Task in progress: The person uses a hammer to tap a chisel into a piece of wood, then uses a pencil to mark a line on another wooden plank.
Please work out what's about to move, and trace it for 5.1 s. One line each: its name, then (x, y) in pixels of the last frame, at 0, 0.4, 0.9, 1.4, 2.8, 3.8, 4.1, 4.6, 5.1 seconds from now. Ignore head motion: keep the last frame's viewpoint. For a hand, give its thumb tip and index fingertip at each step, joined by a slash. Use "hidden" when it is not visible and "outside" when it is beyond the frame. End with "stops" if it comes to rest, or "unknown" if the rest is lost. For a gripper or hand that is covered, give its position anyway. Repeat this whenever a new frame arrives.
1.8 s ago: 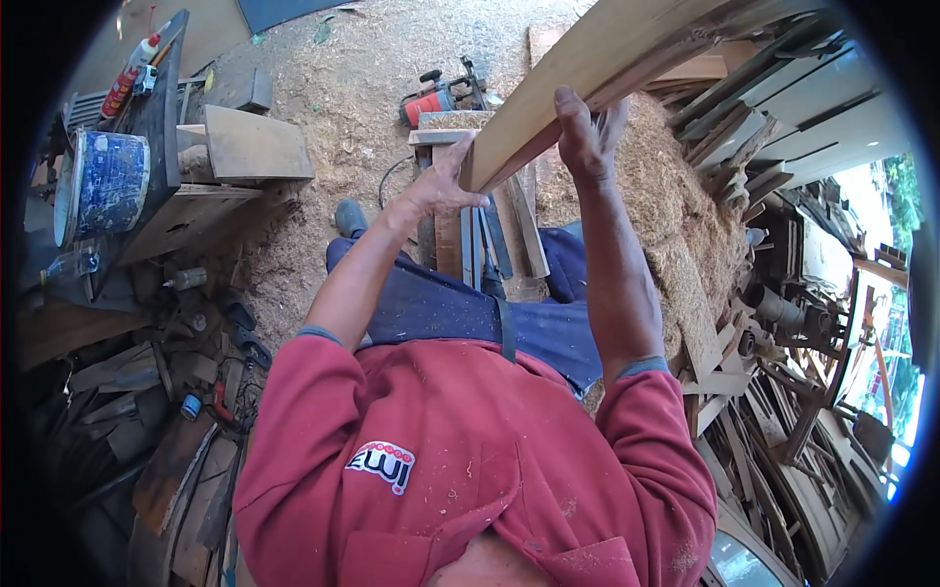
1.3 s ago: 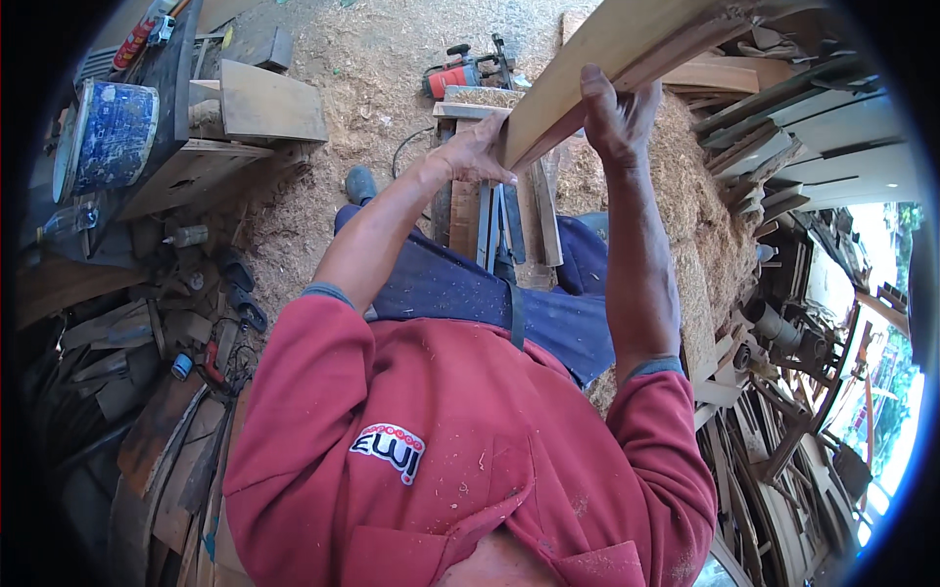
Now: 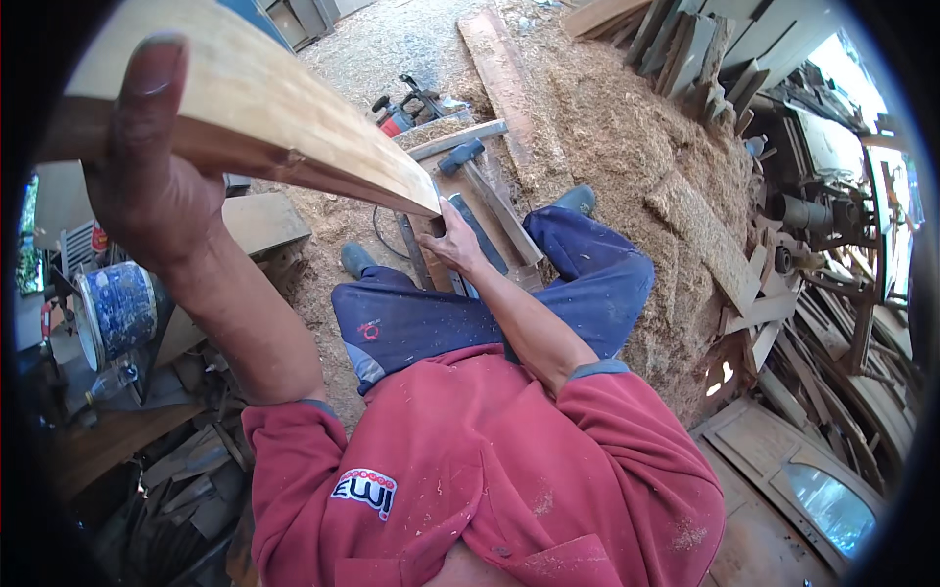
long pale wooden plank with tenon ends: (257, 114) (277, 141) (278, 144) (270, 132) (381, 159) stops
black pen: hidden hidden hidden hidden hidden hidden hidden (612, 346) (486, 221)
right hand: (418, 239)/(443, 196) (413, 225)/(434, 179) (415, 228)/(439, 190) (428, 241)/(445, 199) (463, 260)/(468, 213) (478, 276)/(477, 238) unknown

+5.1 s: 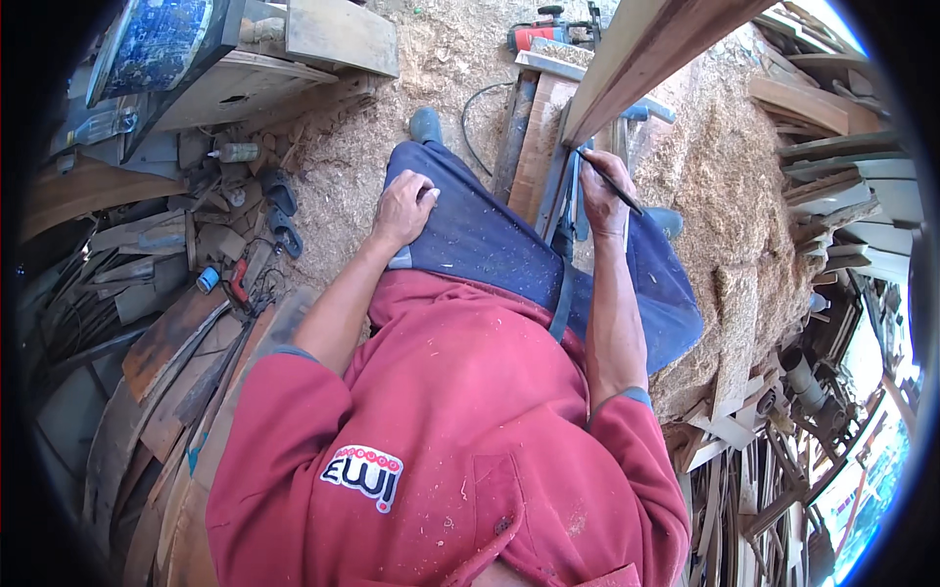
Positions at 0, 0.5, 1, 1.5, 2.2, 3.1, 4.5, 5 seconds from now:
black pen: (609, 182) (602, 180) (604, 182) (605, 183) (607, 186) (605, 184) (637, 197) (608, 192)
right hand: (587, 163)/(591, 154) (582, 161)/(586, 154) (582, 160)/(586, 154) (583, 161)/(587, 154) (582, 162)/(586, 155) (581, 160)/(586, 153) (609, 165)/(617, 160) (585, 172)/(587, 166)

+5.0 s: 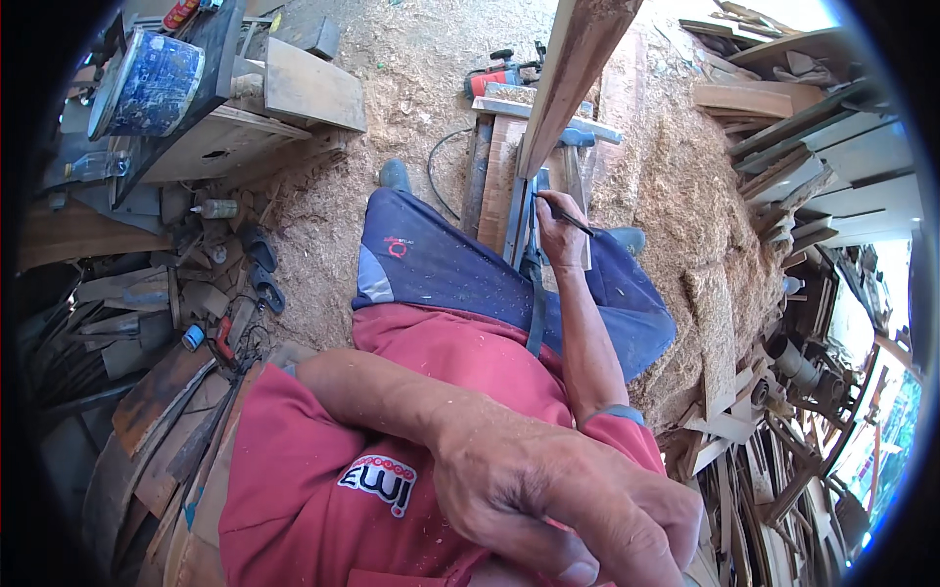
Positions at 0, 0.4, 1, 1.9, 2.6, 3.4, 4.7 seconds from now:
black pen: (564, 216) (561, 239) (638, 321) (525, 224) (518, 207) (537, 215) (542, 214)
left hand: outside (570, 522)/(624, 527) (500, 239)/(486, 237) (425, 213)/(417, 217) (410, 221)/(405, 222) (413, 219)/(410, 221) (555, 32)/outside
right hand: (542, 201)/(543, 195) (552, 219)/(551, 211) (645, 303)/(651, 296) (517, 223)/(521, 215) (517, 217)/(517, 218) (531, 182)/(529, 182) (532, 182)/(531, 184)

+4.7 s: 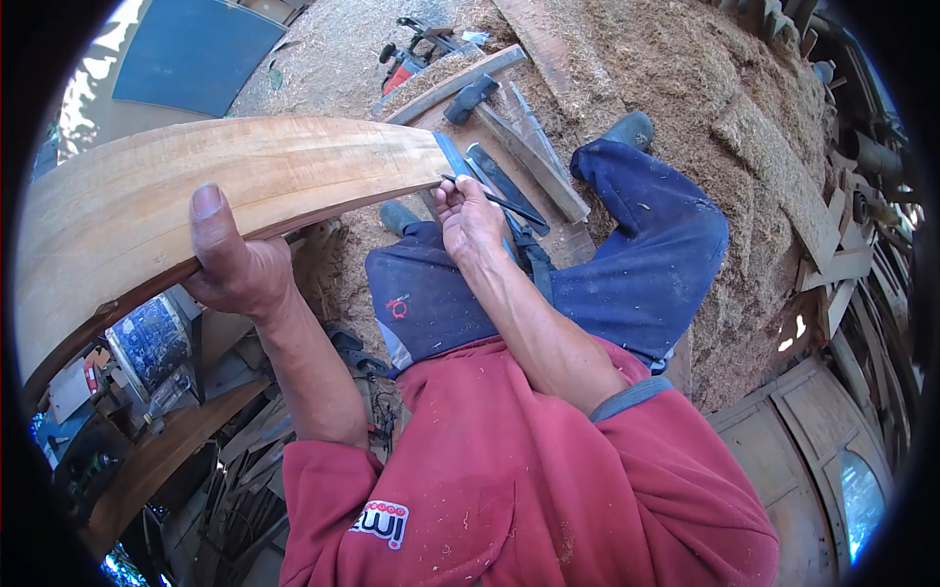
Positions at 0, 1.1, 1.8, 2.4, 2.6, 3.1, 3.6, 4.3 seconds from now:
long pale wooden plank with tenon ends: (228, 188) (188, 112) (311, 205) (385, 226) (392, 234) (399, 225) stops
black pen: (495, 200) (513, 212) (605, 268) (565, 353) (569, 356) (571, 377) (561, 355) (543, 261)
left hand: (218, 183)/(170, 179) (215, 108)/(177, 79) (185, 62)/(208, 70) (313, 108)/(325, 118) (291, 83)/(306, 100) (318, 84)/(325, 102) (333, 104)/(341, 119) (339, 125)/(349, 138)
right hand: (461, 179)/(463, 179) (500, 210)/(492, 207) (528, 285)/(525, 267) (509, 394)/(502, 377) (508, 399)/(501, 385) (507, 403)/(500, 388) (500, 387)/(495, 374) (494, 291)/(495, 278)

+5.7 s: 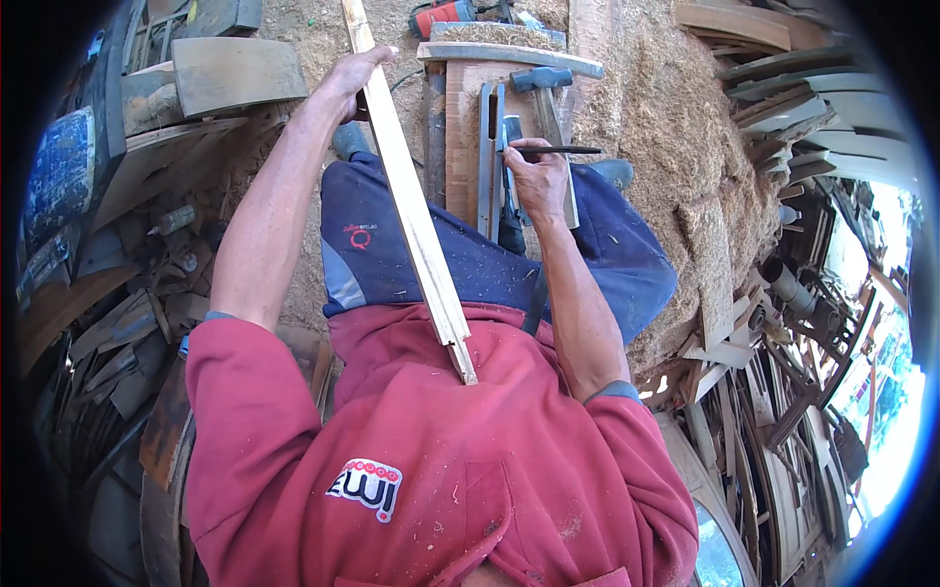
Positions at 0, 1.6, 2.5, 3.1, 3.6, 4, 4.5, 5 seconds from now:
long pale wooden plank with tenon ends: (397, 161) (375, 153) (416, 149) (420, 162) (422, 161) (419, 162) stops
black pen: (555, 150) (543, 158) (573, 325) (572, 337) (572, 337) (569, 326) (570, 337) (569, 336)
left hand: (395, 51)/(385, 67) (394, 45)/(394, 60) (409, 4)/(413, 26) (413, 3)/(423, 23) (416, 5)/(420, 27) (415, 5)/(409, 27) stops
right hand: (507, 151)/(511, 148) (497, 166)/(499, 163) (502, 344)/(503, 333) (501, 357)/(500, 340) (500, 355)/(498, 342) (500, 346)/(498, 331) (501, 349)/(496, 335) (493, 349)/(491, 337)

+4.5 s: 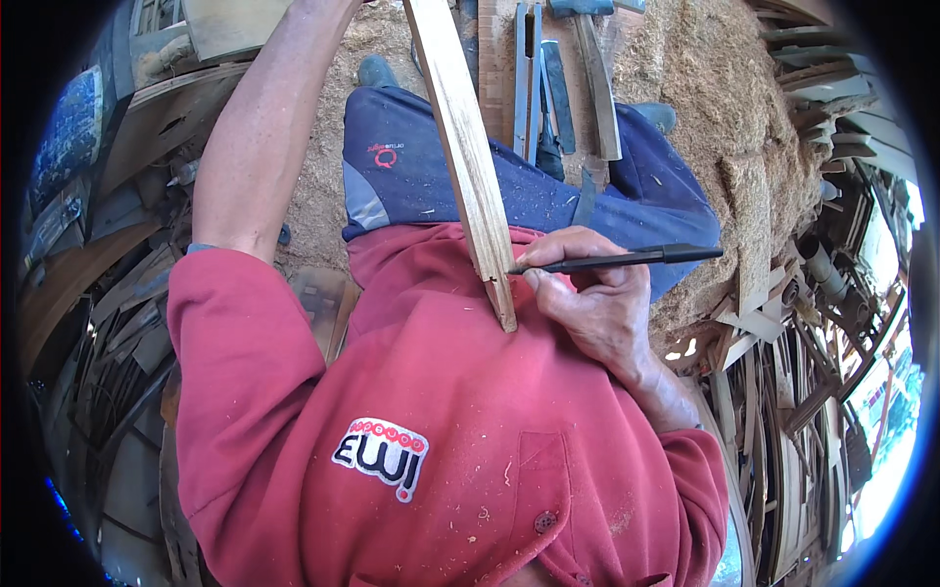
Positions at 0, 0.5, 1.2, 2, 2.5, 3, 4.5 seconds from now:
long pale wooden plank with tenon ends: (445, 73) (445, 72) (453, 66) outside hidden hidden hidden
black pen: (617, 260) (616, 259) (603, 106) hidden hidden hidden hidden
right hand: (537, 269)/(532, 252) (528, 268)/(526, 253) (505, 122)/(506, 115) unknown

